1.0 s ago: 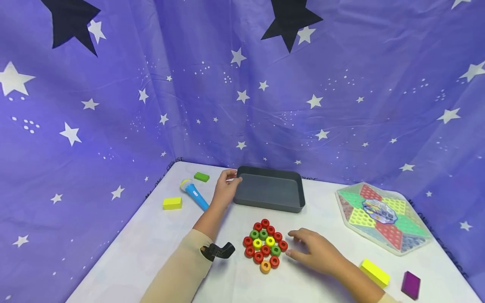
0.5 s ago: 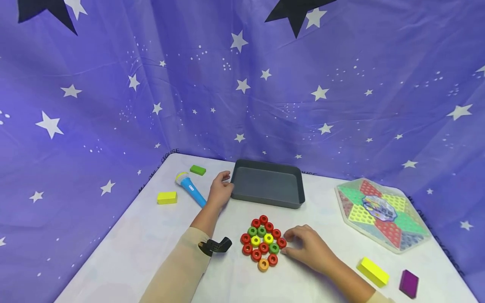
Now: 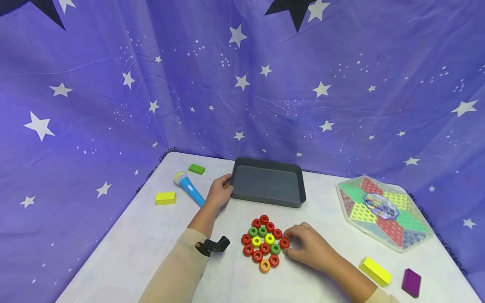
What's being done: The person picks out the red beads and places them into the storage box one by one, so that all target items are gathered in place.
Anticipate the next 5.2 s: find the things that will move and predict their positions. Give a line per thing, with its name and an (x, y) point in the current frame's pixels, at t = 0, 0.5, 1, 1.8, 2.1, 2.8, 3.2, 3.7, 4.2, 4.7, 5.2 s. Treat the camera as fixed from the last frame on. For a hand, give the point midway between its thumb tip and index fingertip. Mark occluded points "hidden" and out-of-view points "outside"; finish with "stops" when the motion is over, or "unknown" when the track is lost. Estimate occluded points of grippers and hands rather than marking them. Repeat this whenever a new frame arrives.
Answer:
red bead: (284, 243) (300, 217) (292, 175) (282, 173) stops
red bead: (277, 233) (277, 233) (277, 233) (277, 233) (277, 233) (277, 233) (277, 233) (276, 231) (289, 208) (281, 170) (277, 164)
right hand: (286, 250) (304, 221) (297, 180) (287, 176) (285, 179) (283, 185) (279, 227) (277, 235) (291, 211) (285, 173) (280, 166)

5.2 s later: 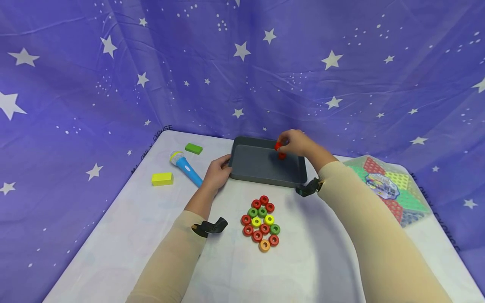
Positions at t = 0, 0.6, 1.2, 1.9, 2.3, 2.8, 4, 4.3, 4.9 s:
red bead: (278, 146) (270, 153) stops
red bead: (270, 207) (270, 207) (270, 207) (270, 207) (270, 207) (274, 203) (265, 144) (263, 145) (260, 151)
right hand: (281, 148) (273, 153) (273, 146) (274, 196) (272, 210) (276, 208) (266, 146) (265, 146) (262, 153)

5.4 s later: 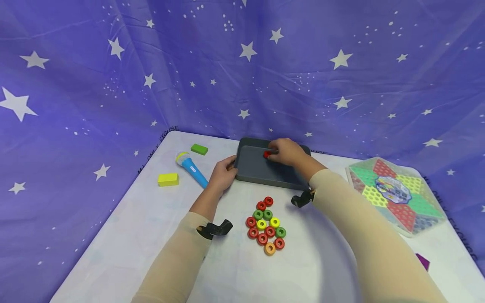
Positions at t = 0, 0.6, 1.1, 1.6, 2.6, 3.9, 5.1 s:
red bead: (268, 201) (268, 201) (268, 201) (277, 194) (264, 149) (256, 153) (256, 154)
right hand: (270, 153) (269, 188) (269, 205) (278, 198) (266, 151) (258, 156) (265, 202)

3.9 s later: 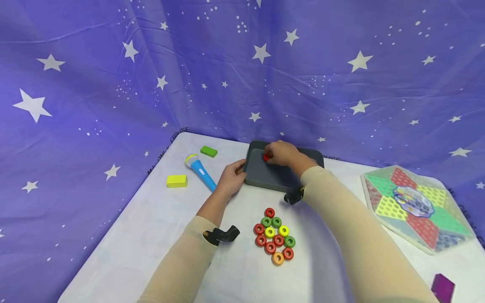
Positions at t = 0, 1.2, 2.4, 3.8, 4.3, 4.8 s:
red bead: (270, 213) (270, 213) (279, 182) (256, 151) (256, 156) (256, 156)
right hand: (269, 160) (275, 209) (280, 186) (257, 154) (257, 150) (292, 160)

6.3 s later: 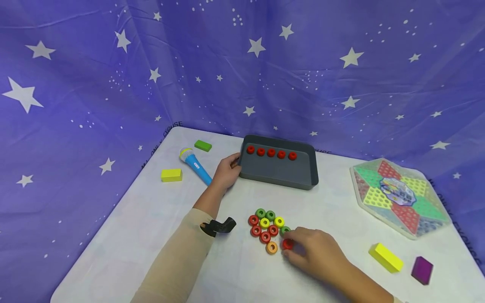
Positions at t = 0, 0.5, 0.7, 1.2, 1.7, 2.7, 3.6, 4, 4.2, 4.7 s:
red bead: (287, 245) (304, 186) (305, 166) (303, 149) (303, 154) stops
red bead: (273, 231) (273, 231) (273, 231) (273, 231) (273, 231) (273, 231) (274, 229) (271, 194) (265, 167) (256, 156)
right hand: (287, 249) (305, 192) (306, 170) (306, 151) (307, 158) (281, 208) (273, 237) (269, 200) (263, 172) (255, 157)

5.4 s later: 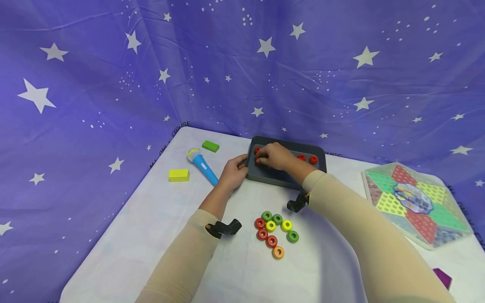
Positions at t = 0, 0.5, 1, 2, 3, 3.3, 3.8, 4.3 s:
red bead: (271, 241) (271, 241) (271, 241) (273, 242) (292, 173) (284, 162) (274, 158) (271, 161)
right hand: (257, 160) (267, 157) (278, 229) (273, 248) (293, 176) (284, 164) (275, 160) (272, 162)

